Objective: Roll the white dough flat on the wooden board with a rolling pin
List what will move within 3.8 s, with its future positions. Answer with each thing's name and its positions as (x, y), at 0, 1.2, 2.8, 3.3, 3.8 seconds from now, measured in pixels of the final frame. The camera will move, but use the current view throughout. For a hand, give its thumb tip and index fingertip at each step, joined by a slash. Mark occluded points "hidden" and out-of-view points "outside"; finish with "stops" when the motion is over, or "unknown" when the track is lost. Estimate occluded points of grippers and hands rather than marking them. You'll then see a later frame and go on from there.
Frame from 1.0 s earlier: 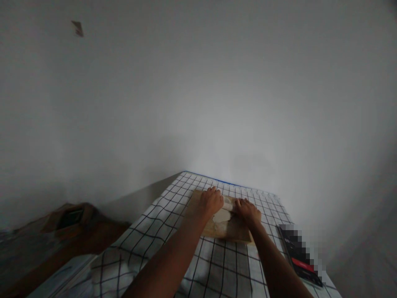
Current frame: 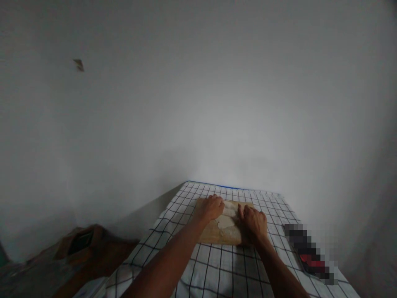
left hand: (222, 202)/(223, 204) (223, 194)/(222, 195) (223, 195)/(221, 197) (223, 199)/(221, 200) (223, 208)/(222, 207)

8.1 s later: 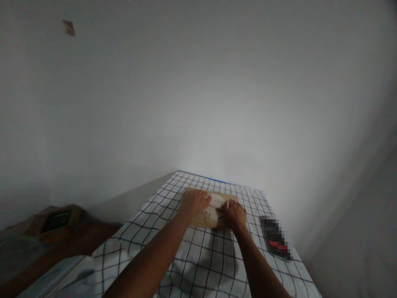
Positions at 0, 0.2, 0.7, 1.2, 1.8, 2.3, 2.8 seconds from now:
wooden rolling pin: (216, 204) (215, 207) (214, 210) (239, 196) stops
white dough: (214, 208) (215, 206) (215, 206) (215, 207) (218, 205) (220, 208) (223, 212)
right hand: (229, 203)/(227, 207) (228, 205)/(227, 209) (220, 215)/(227, 211) (238, 208)/(234, 214) (239, 208)/(234, 213) stops

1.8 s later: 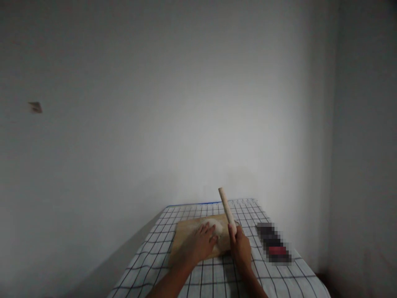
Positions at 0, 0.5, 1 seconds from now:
white dough: (213, 230) (217, 233) (220, 235)

